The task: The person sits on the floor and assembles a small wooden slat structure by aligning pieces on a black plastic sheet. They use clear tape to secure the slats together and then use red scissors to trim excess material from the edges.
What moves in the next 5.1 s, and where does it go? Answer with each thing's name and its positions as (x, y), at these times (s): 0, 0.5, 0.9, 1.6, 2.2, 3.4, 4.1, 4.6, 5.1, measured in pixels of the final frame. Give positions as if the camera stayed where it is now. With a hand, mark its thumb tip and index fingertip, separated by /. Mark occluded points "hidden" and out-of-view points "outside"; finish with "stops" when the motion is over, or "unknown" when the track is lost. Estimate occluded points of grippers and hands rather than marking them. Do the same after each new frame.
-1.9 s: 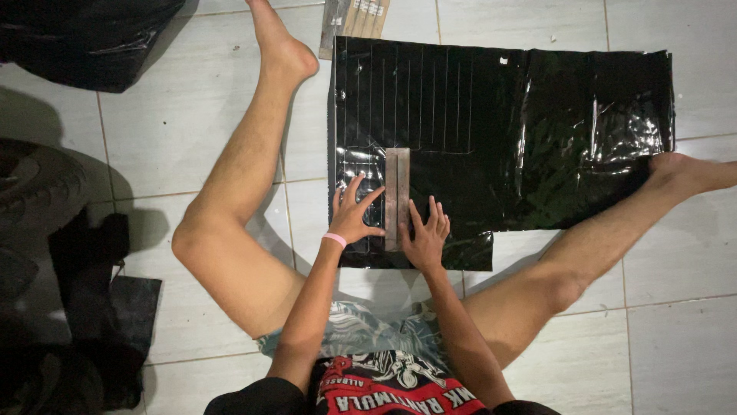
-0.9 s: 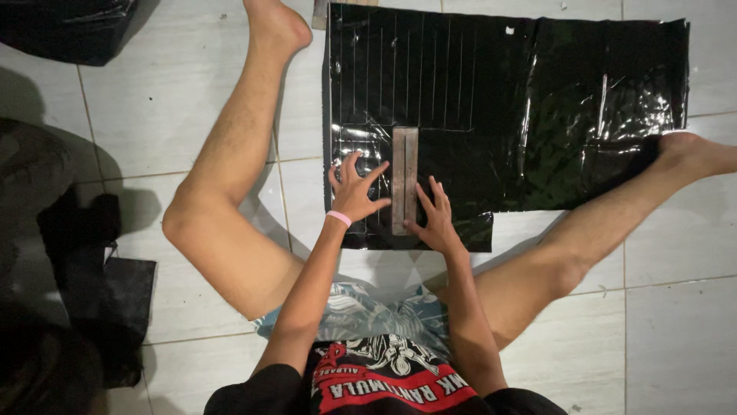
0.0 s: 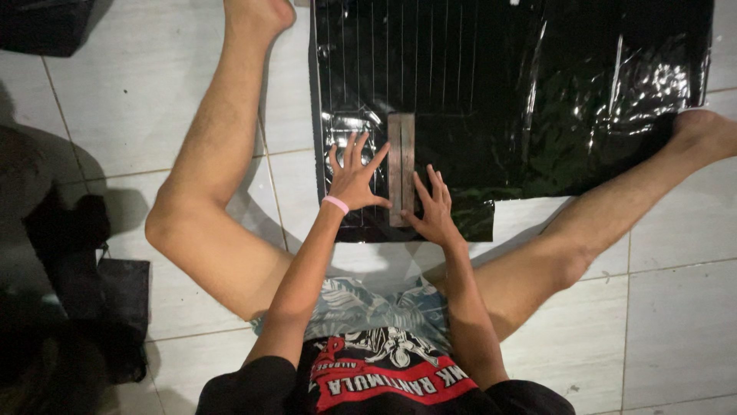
narrow brown slotted template: (401, 169) (401, 163) (404, 148) (400, 152) (409, 149) (399, 160) stops
thin scribing stick: hidden hidden hidden outside hidden (428, 114) hidden hidden hidden
left hand: (392, 213)/(389, 146) (391, 209)/(389, 139) (387, 187)/(388, 124) (389, 187)/(404, 132) (396, 189)/(414, 135) (389, 200)/(410, 134) (390, 201)/(413, 134) (391, 202)/(405, 134) (391, 200)/(397, 136)
right hand: (403, 215)/(415, 175) (402, 209)/(415, 169) (466, 110)/(479, 95) outside (491, 123)/(483, 125) (435, 129)/(430, 122) (423, 234)/(409, 219) (436, 191)/(425, 181) (423, 215)/(413, 210)

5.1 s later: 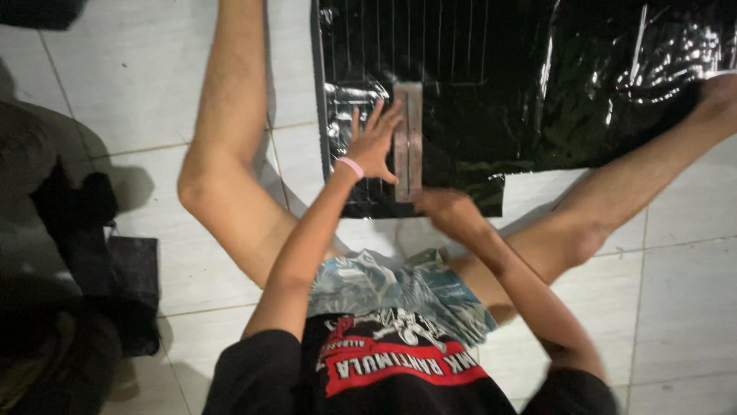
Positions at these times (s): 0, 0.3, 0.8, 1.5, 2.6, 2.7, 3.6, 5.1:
narrow brown slotted template: (408, 142) (439, 152) (445, 147) (442, 147) (434, 147) (430, 147) (432, 151) (442, 153)
left hand: (394, 188)/(397, 115) (427, 196)/(433, 122) (428, 187)/(431, 121) (429, 187)/(434, 122) (423, 193)/(428, 126) (420, 190)/(435, 120) (422, 198)/(443, 124) (432, 203)/(446, 140)
right hand: (429, 205)/(419, 200) (471, 183)/(478, 170) (446, 211)/(458, 164) (442, 213)/(455, 167) (461, 174)/(479, 149) (499, 143)/(501, 135) (456, 137)/(450, 121) (504, 180)/(498, 175)

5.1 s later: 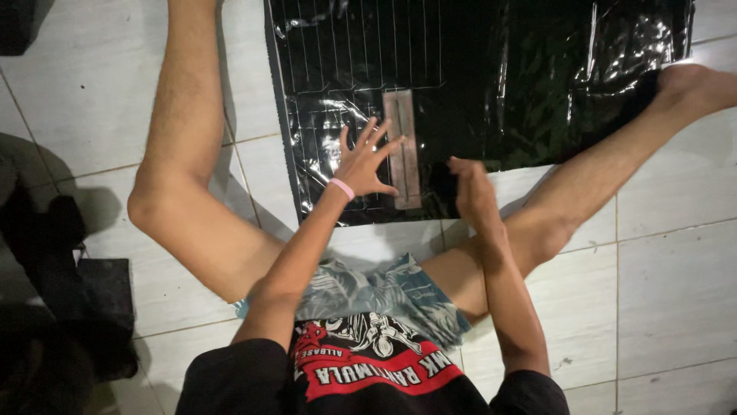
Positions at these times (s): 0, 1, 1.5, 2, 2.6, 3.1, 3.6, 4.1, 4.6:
narrow brown slotted template: (402, 149) (436, 141) (436, 140) (433, 141) (422, 146) (417, 145) (421, 145) stops
thin scribing stick: hidden hidden hidden hidden (505, 128) (436, 92) (441, 205) (435, 205) (430, 204)
left hand: (398, 200)/(405, 135) (426, 189)/(421, 117) (427, 189)/(419, 117) (427, 194)/(416, 119) (417, 198)/(427, 129) (412, 196)/(426, 130) (417, 197)/(431, 128) (416, 197)/(425, 125) (417, 196)/(414, 126)
right hand: (465, 171)/(458, 167) (440, 200)/(449, 151) (438, 201)/(449, 151) (436, 203)/(446, 153) (525, 137)/(512, 130) (448, 102)/(443, 93) (450, 222)/(443, 208) (466, 193)/(457, 185) (442, 220)/(435, 205)

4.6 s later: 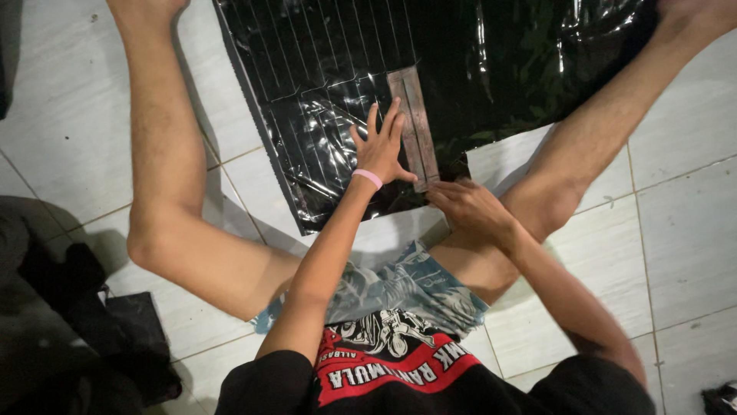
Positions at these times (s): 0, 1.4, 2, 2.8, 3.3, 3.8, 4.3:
narrow brown slotted template: (413, 129) (444, 118) (444, 118) (439, 119) (438, 119) (441, 120) (446, 100)
thin scribing stick: (426, 191) (479, 146) (488, 139) (469, 167) (457, 183) hidden hidden
left hand: (415, 184)/(400, 113) (442, 176)/(441, 107) (443, 175)/(442, 106) (440, 177)/(446, 107) (441, 177)/(445, 106) (439, 177)/(420, 102) (439, 160)/(424, 97)
right hand: (441, 206)/(431, 191) (513, 154)/(498, 149) (511, 125)/(498, 118) (473, 162)/(465, 145) (478, 207)/(461, 185) (454, 105)/(446, 94) (501, 131)/(492, 134)

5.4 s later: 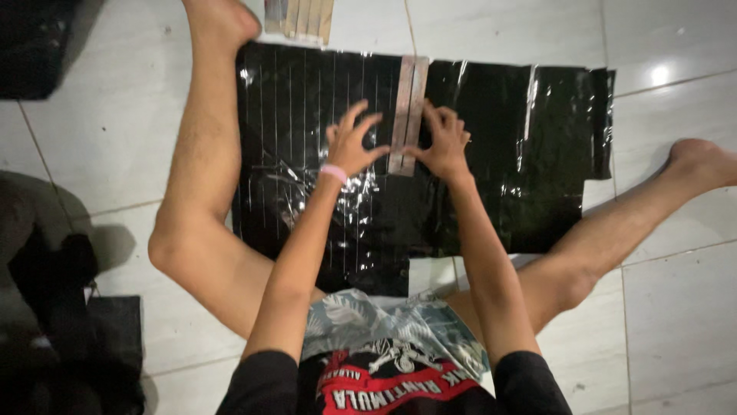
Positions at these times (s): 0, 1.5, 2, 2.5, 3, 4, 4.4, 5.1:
narrow brown slotted template: (408, 116) (404, 106) (408, 99) (401, 86) (399, 75) (401, 79) (406, 79) (431, 137)
thin scribing stick: hidden hidden hidden hidden (423, 17) (391, 145) hidden hidden
left hand: (390, 158)/(382, 120) (389, 159)/(392, 99) (389, 157)/(394, 90) (386, 140)/(411, 61) (389, 135)/(415, 46) (392, 136)/(417, 50) (396, 138)/(409, 51) (419, 188)/(438, 124)
right hand: (403, 160)/(424, 110) (402, 163)/(421, 119) (402, 154)/(422, 112) (467, 52)/(461, 57) (443, 28)/(439, 20) (413, 159)/(401, 149) (438, 83)/(430, 72) (443, 167)/(457, 153)

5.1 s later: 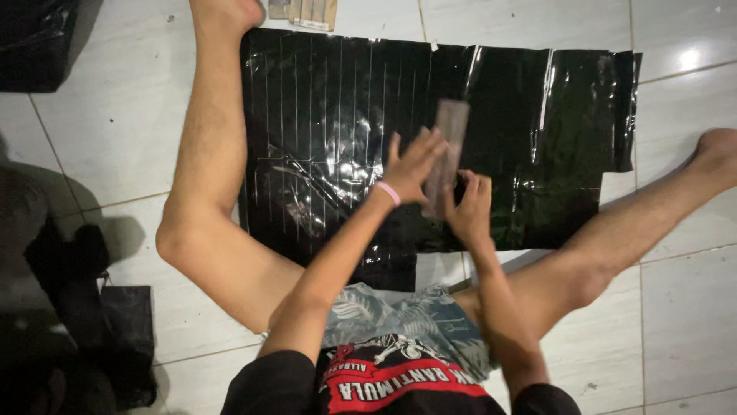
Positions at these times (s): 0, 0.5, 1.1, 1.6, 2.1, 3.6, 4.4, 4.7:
narrow brown slotted template: (446, 159) (472, 77) (468, 46) (462, 77) (456, 188) stops
wide tan taped slat panel: (313, 10) (313, 10) outside (311, 24) (383, 227) (380, 227) (386, 229) (386, 229)
thin scribing stick: hidden (496, 159) (488, 130) (488, 154) (462, 226) stops
small orange tape piece: hidden hidden hidden hidden (392, 211) (383, 212) (395, 284) (393, 282)
left hand: (428, 211)/(445, 145) (293, 60)/(276, 49) outside (332, 79)/(325, 69) (361, 267)/(347, 253) (380, 269)/(377, 237) (390, 284)/(388, 276) (393, 286)/(390, 279)
right hand: (452, 188)/(467, 173) (485, 121)/(506, 110) (478, 108)/(499, 100) (474, 118)/(494, 109) (409, 232)/(417, 221) (385, 214)/(391, 211) (401, 286)/(405, 282) (398, 286)/(399, 284)

